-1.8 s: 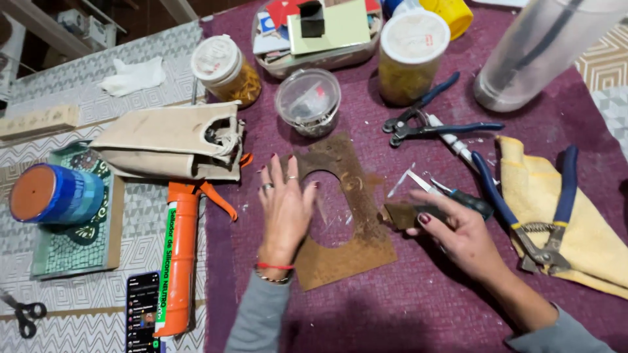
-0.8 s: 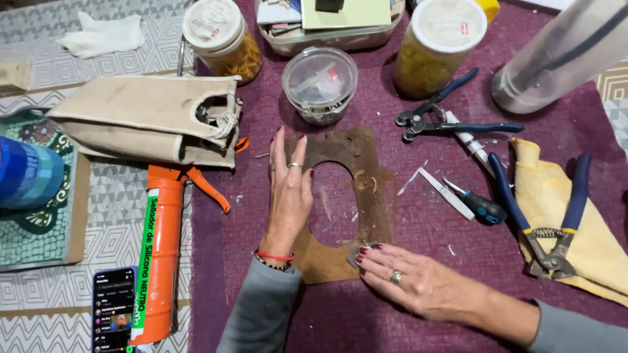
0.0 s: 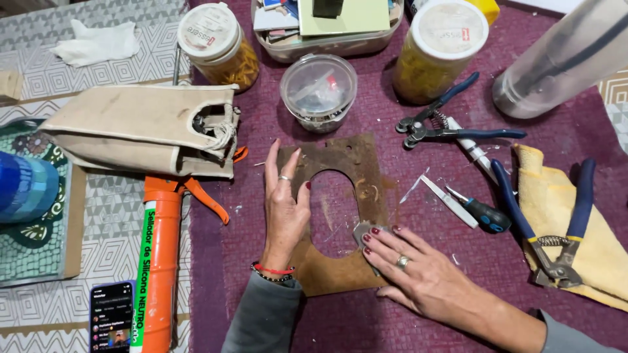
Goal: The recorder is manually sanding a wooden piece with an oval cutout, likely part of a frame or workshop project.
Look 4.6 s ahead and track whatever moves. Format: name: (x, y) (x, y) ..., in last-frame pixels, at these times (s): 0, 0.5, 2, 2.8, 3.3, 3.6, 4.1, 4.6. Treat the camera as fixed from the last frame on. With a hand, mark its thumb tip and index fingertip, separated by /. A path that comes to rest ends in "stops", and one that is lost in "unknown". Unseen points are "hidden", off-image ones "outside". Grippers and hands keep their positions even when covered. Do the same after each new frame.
small piece of sandpaper: (368, 240) (420, 209) (376, 233) (405, 228) (371, 234) (371, 211) (369, 226) (365, 216)
right hand: (379, 294)/(369, 250) (448, 230)/(441, 192) (394, 242)/(375, 226) (401, 236)/(396, 225) (382, 251)/(367, 237) (387, 245)/(370, 221) (389, 260)/(370, 235) (384, 242)/(365, 224)

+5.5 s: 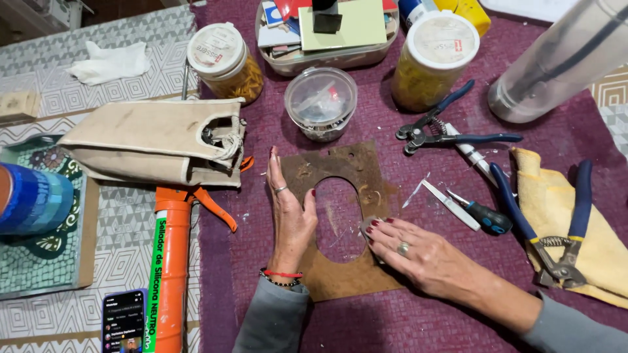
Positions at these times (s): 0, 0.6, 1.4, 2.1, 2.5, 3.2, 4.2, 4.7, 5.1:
small piece of sandpaper: (371, 231) (367, 220) (369, 218) (387, 230) (390, 241) (382, 217) (388, 247) (369, 233) (370, 263)
right hand: (393, 264)/(376, 244) (380, 240)/(364, 228) (388, 251)/(371, 231) (410, 255)/(390, 236) (411, 272)/(390, 249) (391, 237)/(377, 223) (407, 275)/(390, 254) (386, 272)/(370, 244) (383, 304)/(368, 275)

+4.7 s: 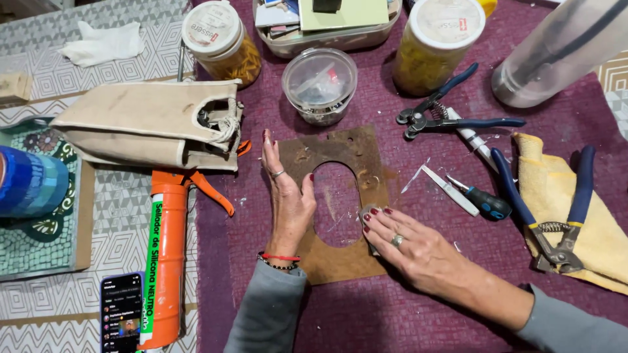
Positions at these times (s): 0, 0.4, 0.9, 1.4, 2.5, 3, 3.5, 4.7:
small piece of sandpaper: (369, 220) (369, 249) (380, 248) (380, 199) (385, 218) (379, 214) (387, 249) (362, 227)
right hand: (385, 258)/(369, 230) (382, 290)/(367, 261) (403, 281)/(383, 259) (393, 221)/(378, 204) (395, 249)/(384, 220) (392, 248)/(378, 218) (395, 286)/(383, 257) (372, 262)/(360, 234)

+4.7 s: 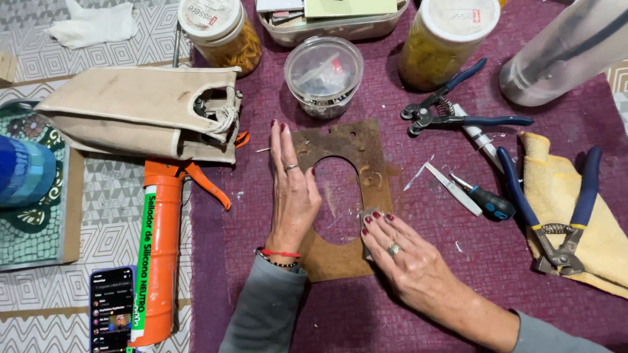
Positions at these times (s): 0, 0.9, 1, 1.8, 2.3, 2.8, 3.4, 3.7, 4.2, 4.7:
small piece of sandpaper: (368, 225) (371, 227) (378, 215) (371, 243) (379, 197) (365, 234) (383, 242) (381, 206) (388, 224) (394, 257)
left hand: (310, 174)/(285, 128) (311, 173)/(277, 136) (314, 174)/(275, 134) (315, 173)/(270, 134) stops
right hand: (378, 261)/(366, 231) (400, 259)/(376, 235) (395, 231)/(374, 220) (392, 257)/(373, 251) (391, 219)/(376, 202) (378, 275)/(364, 246) (403, 258)/(385, 248) (399, 222)/(379, 210) (399, 252)/(385, 236) (409, 294)/(395, 265)

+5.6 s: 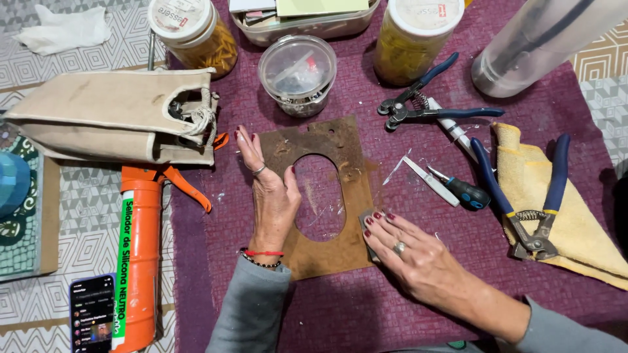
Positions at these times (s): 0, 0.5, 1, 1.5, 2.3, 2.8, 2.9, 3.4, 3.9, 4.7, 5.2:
small piece of sandpaper: (370, 226) (371, 243) (346, 197) (347, 214) (350, 229) (348, 206) (346, 215) (356, 254) (357, 202) (375, 248) (417, 187)
left hand: (289, 172)/(241, 138) (291, 175)/(240, 139) (293, 175)/(240, 140) (289, 174)/(239, 139) (287, 172)/(241, 136) (286, 174)/(239, 138) (288, 173)/(240, 138) (287, 174)/(238, 138) (290, 173)/(236, 138) (291, 174)/(235, 139) (288, 186)/(262, 144)
right hand: (386, 262)/(369, 234) (376, 276)/(371, 248) (354, 215)/(345, 202) (359, 247)/(347, 220) (362, 256)/(351, 231) (366, 230)/(345, 209) (359, 250)/(346, 223) (374, 288)/(357, 264) (367, 220)/(353, 200) (389, 273)/(378, 258) (429, 198)/(407, 182)

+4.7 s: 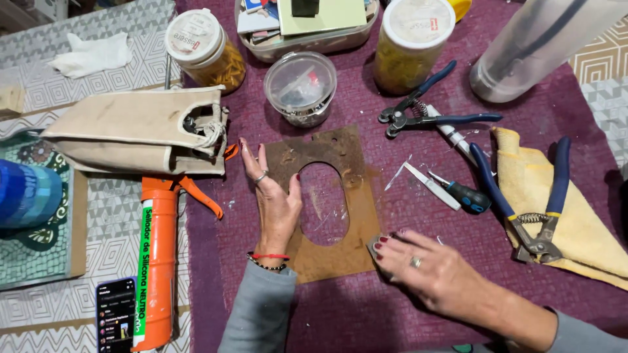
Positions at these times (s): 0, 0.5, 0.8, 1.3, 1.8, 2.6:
brown board with oval cutout: (322, 203) (322, 203) (322, 205) (362, 171) (330, 197) (330, 204)
small piece of sandpaper: (378, 250) (417, 190) (422, 190) (439, 196) (453, 194) (448, 185)
left hand: (297, 179)/(243, 148) (294, 191)/(268, 152) (290, 183)/(271, 145) (345, 152)/(361, 149) (357, 189)/(369, 195) (337, 171)/(354, 141)
right hand: (392, 274)/(381, 260) (428, 200)/(407, 184) (432, 201)/(410, 184) (450, 204)/(425, 189) (470, 205)/(452, 184) (458, 196)/(444, 173)

